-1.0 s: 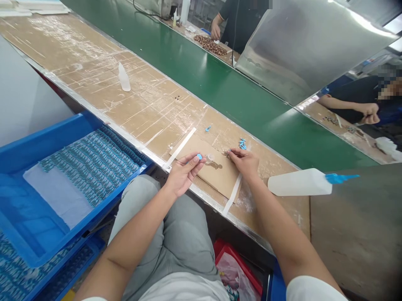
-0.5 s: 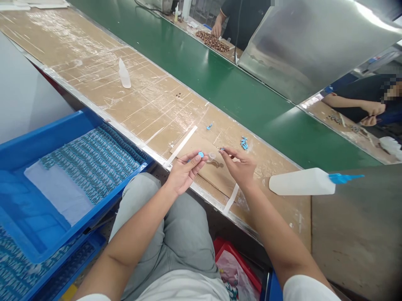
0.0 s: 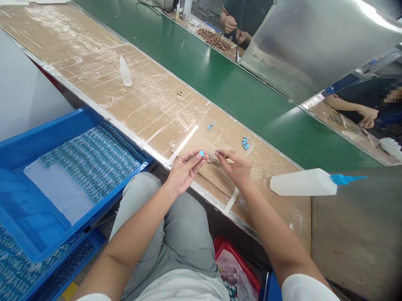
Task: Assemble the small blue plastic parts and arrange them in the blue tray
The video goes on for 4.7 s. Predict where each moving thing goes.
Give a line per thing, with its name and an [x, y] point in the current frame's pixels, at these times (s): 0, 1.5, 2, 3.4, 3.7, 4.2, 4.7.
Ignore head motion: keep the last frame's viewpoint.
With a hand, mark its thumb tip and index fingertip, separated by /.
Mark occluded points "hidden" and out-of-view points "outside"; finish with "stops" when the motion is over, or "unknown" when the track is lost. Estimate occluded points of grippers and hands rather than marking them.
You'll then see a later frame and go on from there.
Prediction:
blue round plastic cap: [202, 154] [206, 158] [205, 158] [208, 181] [211, 186] [212, 184] [215, 192]
small blue plastic stem: [217, 152] [214, 157] [212, 157] [215, 173] [217, 176] [219, 176] [223, 183]
left hand: [201, 156]/[201, 151] [206, 161]/[205, 156] [205, 161]/[203, 156] [212, 187]/[201, 177] [214, 190]/[201, 180] [212, 188]/[203, 179] [216, 195]/[204, 185]
right hand: [219, 156]/[217, 152] [215, 161]/[219, 156] [213, 162]/[215, 156] [211, 178]/[215, 164] [211, 181]/[215, 170] [213, 180]/[217, 164] [215, 187]/[217, 172]

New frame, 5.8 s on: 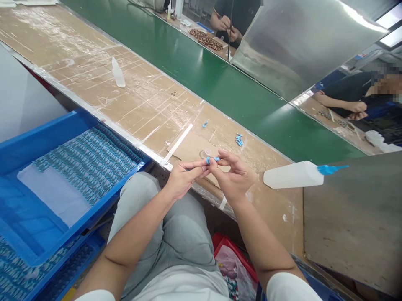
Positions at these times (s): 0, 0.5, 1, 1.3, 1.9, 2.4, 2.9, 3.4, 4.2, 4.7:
blue round plastic cap: [208, 161] [210, 158] [211, 159] [212, 134] [206, 129] stops
small blue plastic stem: [215, 159] [219, 154] [219, 155] [216, 132] [209, 127] stops
blue round plastic cap: hidden hidden hidden [181, 157] [180, 155] [184, 158] [201, 159] [200, 158] [193, 151] [196, 152]
left hand: [207, 167]/[210, 161] [207, 167]/[211, 159] [207, 167]/[213, 160] [182, 152]/[193, 144] [176, 148]/[189, 141] [179, 148]/[192, 142] [199, 159]/[206, 155] [199, 157]/[201, 153] [194, 153]/[194, 147] [196, 153]/[196, 148]
right hand: [211, 163]/[219, 152] [216, 157]/[225, 146] [217, 158]/[224, 145] [216, 132]/[218, 129] [211, 128]/[214, 125] [188, 162]/[185, 157] [208, 167]/[205, 163] [206, 165]/[206, 160] [239, 147]/[240, 142] [238, 146]/[237, 144]

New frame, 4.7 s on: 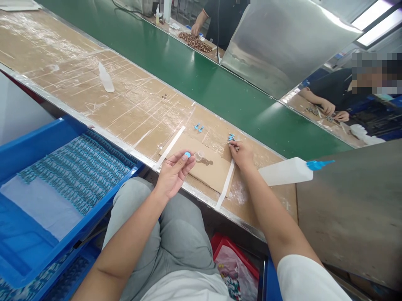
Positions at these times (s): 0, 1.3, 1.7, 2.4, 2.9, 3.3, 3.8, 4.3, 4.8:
small blue plastic stem: [231, 143] [216, 151] [212, 150] [213, 148] [205, 152] [205, 152] [210, 152] [198, 157] [197, 157]
right hand: [231, 145]/[230, 143] [216, 153]/[214, 150] [213, 153]/[209, 152] [212, 152]/[213, 147] [206, 154]/[205, 151] [206, 153]/[206, 150] [210, 155]/[213, 150] [200, 162]/[204, 156] [199, 163]/[202, 156]

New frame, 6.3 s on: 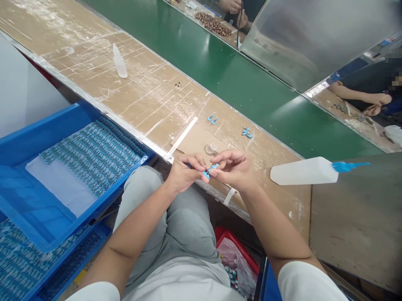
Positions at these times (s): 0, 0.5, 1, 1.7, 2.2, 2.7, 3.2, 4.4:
blue round plastic cap: [206, 175] [211, 173] [213, 179] [216, 172] [218, 160] [216, 155] [216, 152] [217, 124]
small blue plastic stem: [214, 167] [219, 166] [222, 171] [226, 166] [229, 161] [226, 153] [226, 149] [219, 121]
blue round plastic cap: hidden hidden hidden hidden hidden [193, 170] [194, 170] [179, 155]
left hand: [209, 179]/[200, 171] [214, 177]/[207, 168] [215, 180]/[208, 175] [220, 175]/[213, 168] [219, 170]/[220, 158] [214, 164]/[216, 153] [214, 164]/[219, 155] [177, 137]/[192, 136]
right hand: [208, 176]/[209, 162] [213, 171]/[215, 152] [213, 181]/[217, 166] [221, 169]/[227, 158] [221, 164]/[232, 156] [221, 155]/[230, 149] [221, 152]/[228, 141] [206, 147]/[208, 142]

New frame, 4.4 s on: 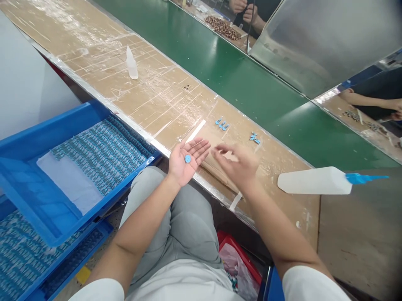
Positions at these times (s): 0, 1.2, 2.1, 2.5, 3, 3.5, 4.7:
blue round plastic cap: [188, 159] [205, 175] [211, 152] stops
small blue plastic stem: hidden hidden [254, 141] [252, 146] [250, 145] [246, 146] [229, 147]
left hand: [186, 141]/[201, 140] [217, 160]/[223, 160] [210, 154]/[210, 149] stops
right hand: [215, 152]/[217, 147] [223, 172]/[224, 166] [256, 143]/[257, 140] [252, 148]/[253, 143] [250, 147]/[247, 144] [246, 147]/[246, 140] [231, 151]/[230, 147]

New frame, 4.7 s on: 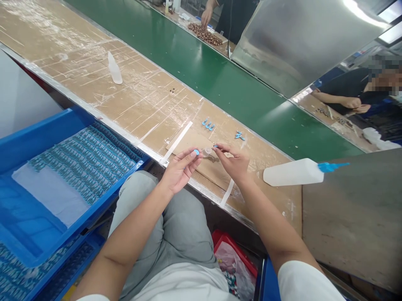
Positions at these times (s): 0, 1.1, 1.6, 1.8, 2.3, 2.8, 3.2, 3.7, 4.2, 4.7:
blue round plastic cap: [197, 151] [196, 151] [200, 154] [200, 154] [200, 154] [200, 158] [201, 174] [204, 182] stops
small blue plastic stem: [215, 146] [218, 145] [208, 152] [207, 152] [207, 154] [208, 157] [208, 168] [211, 173] stops
left hand: [195, 154]/[196, 149] [195, 153]/[196, 149] [198, 156]/[200, 152] [198, 156]/[200, 151] [199, 157]/[199, 153] [201, 162]/[199, 157] [205, 179]/[198, 171] [207, 186]/[197, 177] [207, 177]/[201, 171] [210, 182]/[196, 169]
right hand: [217, 149]/[216, 146] [217, 148]/[220, 144] [209, 156]/[213, 151] [208, 157]/[211, 152] [207, 158]/[210, 153] [206, 161]/[209, 156] [205, 174]/[210, 163] [205, 178]/[207, 167] [207, 175]/[210, 162] [207, 178]/[209, 164]

